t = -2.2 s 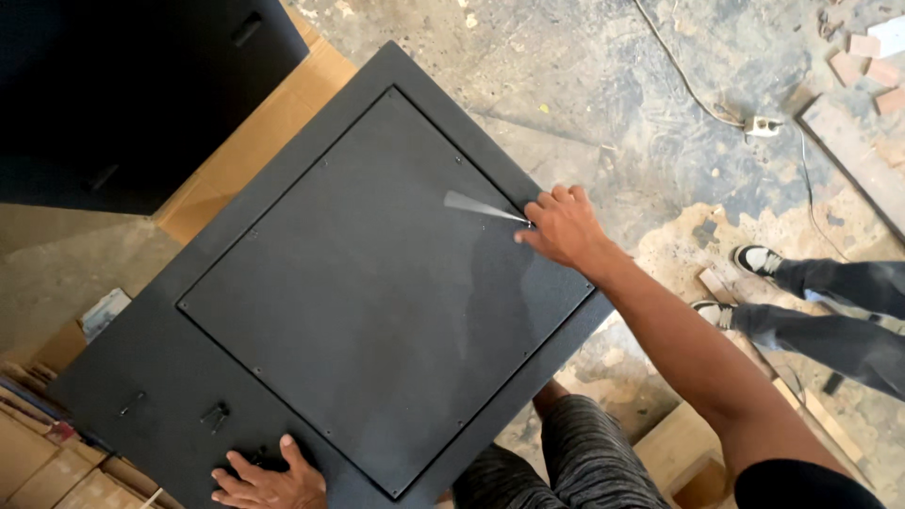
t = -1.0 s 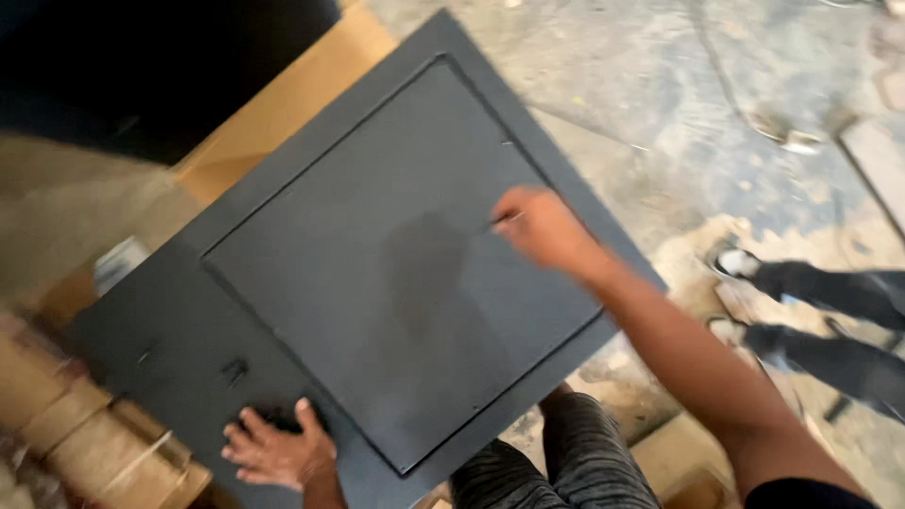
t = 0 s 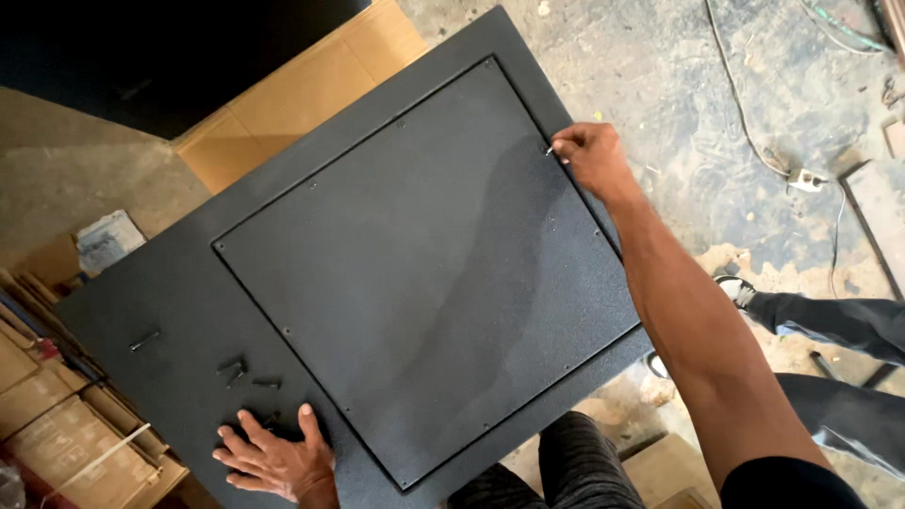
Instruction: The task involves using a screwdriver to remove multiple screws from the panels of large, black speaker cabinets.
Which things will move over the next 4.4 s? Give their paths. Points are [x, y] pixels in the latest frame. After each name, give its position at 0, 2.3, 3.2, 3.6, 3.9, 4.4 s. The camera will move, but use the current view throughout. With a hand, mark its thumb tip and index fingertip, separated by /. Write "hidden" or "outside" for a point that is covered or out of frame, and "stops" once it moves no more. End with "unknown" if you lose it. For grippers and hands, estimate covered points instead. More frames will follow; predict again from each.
silver hex key: [557, 147] [555, 168] [556, 163] [551, 159] [553, 132] [571, 139]
left hand: [302, 407]/[240, 418] [501, 330]/[451, 308] [561, 274]/[531, 241] stops
right hand: [556, 144]/[554, 151] [579, 197]/[577, 187] [607, 205]/[594, 185] [605, 201]/[589, 177] [581, 109]/[574, 99] [586, 182]/[588, 184]

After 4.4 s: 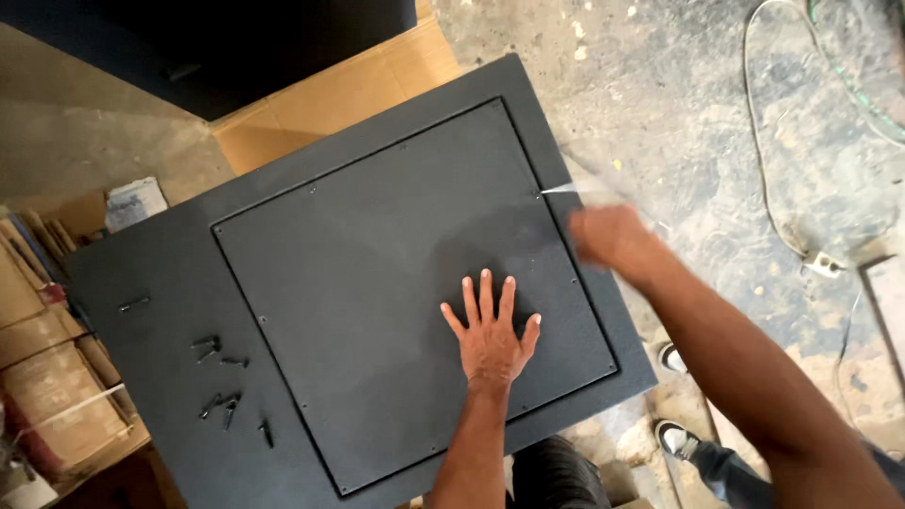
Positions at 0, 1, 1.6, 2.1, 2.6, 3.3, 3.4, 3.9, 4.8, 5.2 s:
silver hex key: [568, 188] [500, 224] [526, 210] [549, 198] [527, 247] [608, 192] [607, 194] [606, 173] [609, 173] [600, 160]
black screw: [539, 194] hidden [540, 193] [541, 198] [530, 210] hidden hidden hidden hidden hidden
left hand: [536, 315]/[508, 277] [495, 303]/[468, 274] stops
right hand: [577, 231]/[579, 233] [535, 212]/[542, 215] [541, 189]/[561, 183] [540, 205]/[550, 193] [537, 208]/[531, 206] [528, 188]/[554, 191] [531, 196]/[543, 192] [533, 197]/[546, 191] [533, 203]/[547, 193] [540, 205]/[542, 195]

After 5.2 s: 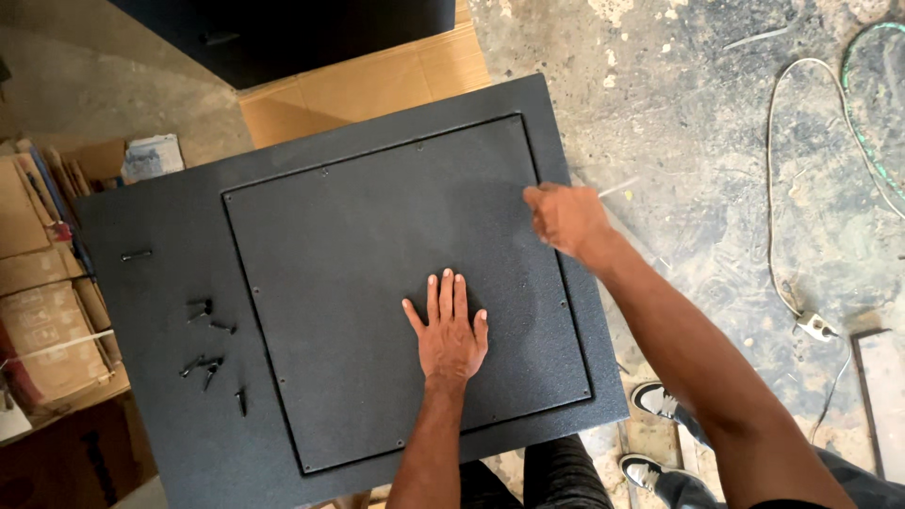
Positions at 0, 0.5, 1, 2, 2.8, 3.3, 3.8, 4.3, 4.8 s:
silver hex key: [605, 192] [583, 189] [536, 113] [535, 122] [534, 116] [533, 113] [532, 110] [530, 108] [509, 133]
left hand: [481, 310]/[460, 276] [482, 272]/[455, 240] [481, 240]/[461, 201] stops
right hand: [540, 226]/[545, 216] [509, 200]/[517, 194] [526, 117]/[527, 117] [546, 107]/[544, 99] [513, 156]/[514, 158] [550, 145]/[537, 128] [511, 146]/[510, 147] [541, 132]/[538, 122] [519, 154]/[524, 154]

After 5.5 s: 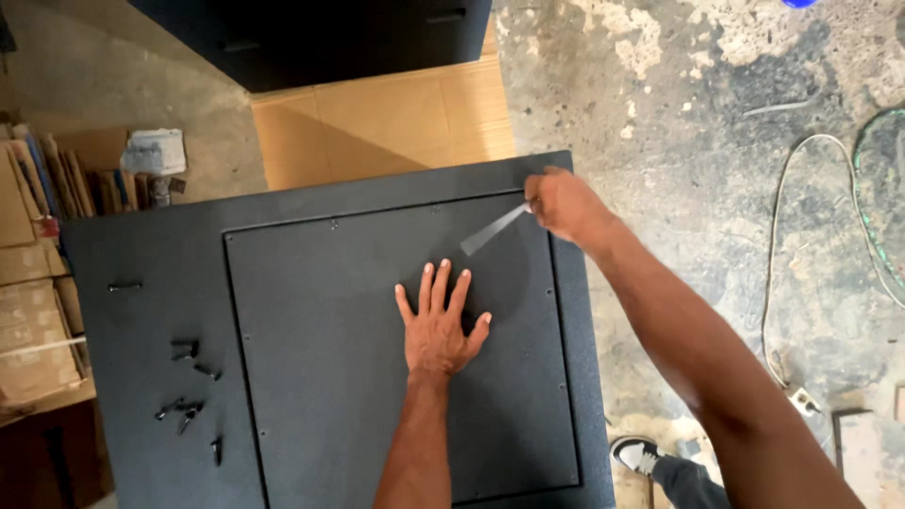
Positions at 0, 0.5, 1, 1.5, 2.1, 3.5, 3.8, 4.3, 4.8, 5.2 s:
silver hex key: [496, 228] [511, 238] [493, 342] hidden hidden [425, 144] [428, 209] [401, 214] [488, 238] [481, 251]
black screw: [530, 204] [524, 196] [469, 281] [458, 302] hidden [443, 361] stops
black screw: [434, 211] [434, 211] hidden hidden hidden [426, 221] [428, 224] [425, 230] stops
left hand: [485, 313]/[467, 269] [484, 314]/[465, 270] [460, 305]/[439, 272] [451, 322]/[443, 318] [443, 314]/[419, 320] [471, 252]/[428, 270] [472, 256]/[426, 272] [474, 258]/[429, 277] [494, 284]/[472, 313] [499, 283]/[474, 313]
right hand: [535, 209]/[534, 208] [523, 193]/[534, 197] [458, 294]/[459, 284] [457, 296]/[457, 299] [427, 204]/[427, 202] [427, 214]/[430, 207] [425, 212]/[422, 202] [395, 217]/[370, 210] [483, 205]/[478, 215] [453, 218]/[446, 214]

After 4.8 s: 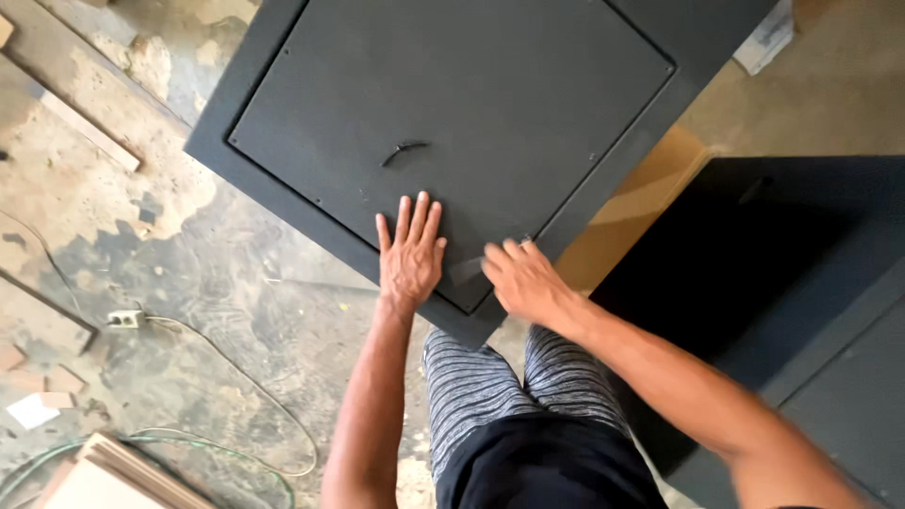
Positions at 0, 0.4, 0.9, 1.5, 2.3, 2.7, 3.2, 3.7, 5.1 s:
silver hex key: [478, 264] [474, 251] [537, 247] [523, 181] [541, 250] [503, 178] [575, 229] [564, 257] [577, 211]
black screw: [529, 236] [527, 236] [525, 235] [530, 240] [536, 247] [540, 245] [545, 241] hidden [394, 262]
left hand: [445, 240]/[439, 205] [441, 243]/[436, 205] [438, 245]/[436, 205] [459, 257]/[453, 220] [458, 269]/[464, 237] [535, 236]/[531, 208] [544, 266]/[560, 239] [556, 288]/[557, 252] [481, 283]/[454, 238]
right hand: [503, 283]/[499, 273] [514, 256]/[521, 253] [538, 291]/[540, 285] [531, 259]/[530, 249] [530, 299]/[539, 295] [590, 268]/[583, 247] [601, 243]/[607, 203] [601, 232]/[599, 206] [517, 238]/[513, 237]

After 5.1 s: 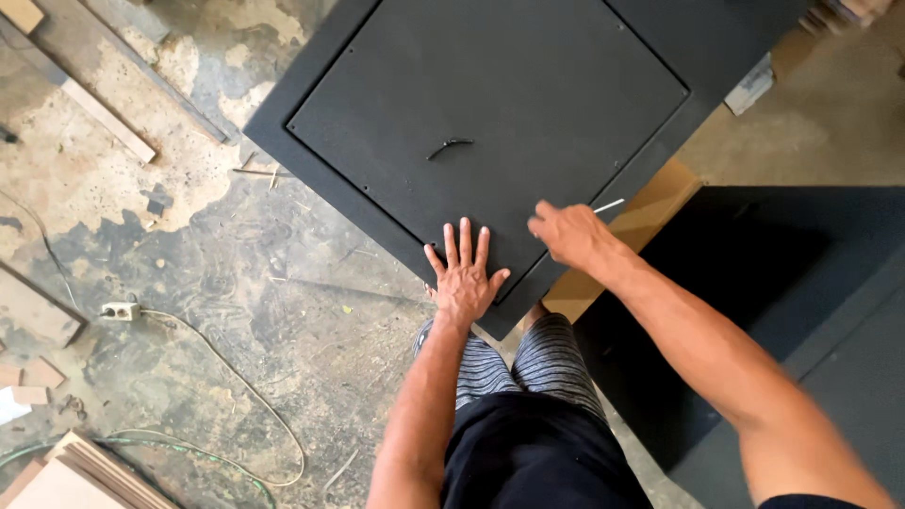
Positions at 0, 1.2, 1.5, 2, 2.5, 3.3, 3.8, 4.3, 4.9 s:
silver hex key: [602, 208] [618, 166] [617, 165] [623, 175] [601, 167] [563, 156] [579, 179] [569, 165] [648, 170]
black screw: [431, 246] [456, 163] stops
black screw: [617, 164] [617, 168] [616, 167] [612, 168] [604, 165] [590, 160] hidden hidden [623, 167]
left hand: [510, 271]/[486, 228] [562, 217]/[548, 182] [577, 203]/[567, 168] [595, 193]/[587, 156] [557, 184]/[543, 154] [541, 169]/[535, 135] [534, 175]/[532, 136] [555, 185]/[551, 147] [550, 225]/[531, 163]
right hand: [546, 230]/[542, 230] [621, 165]/[624, 168] [618, 165]/[623, 168] [640, 184]/[631, 177] [595, 152]/[583, 128] [595, 171]/[601, 162] [605, 192]/[602, 175] [616, 198]/[603, 161] [639, 196]/[640, 182]

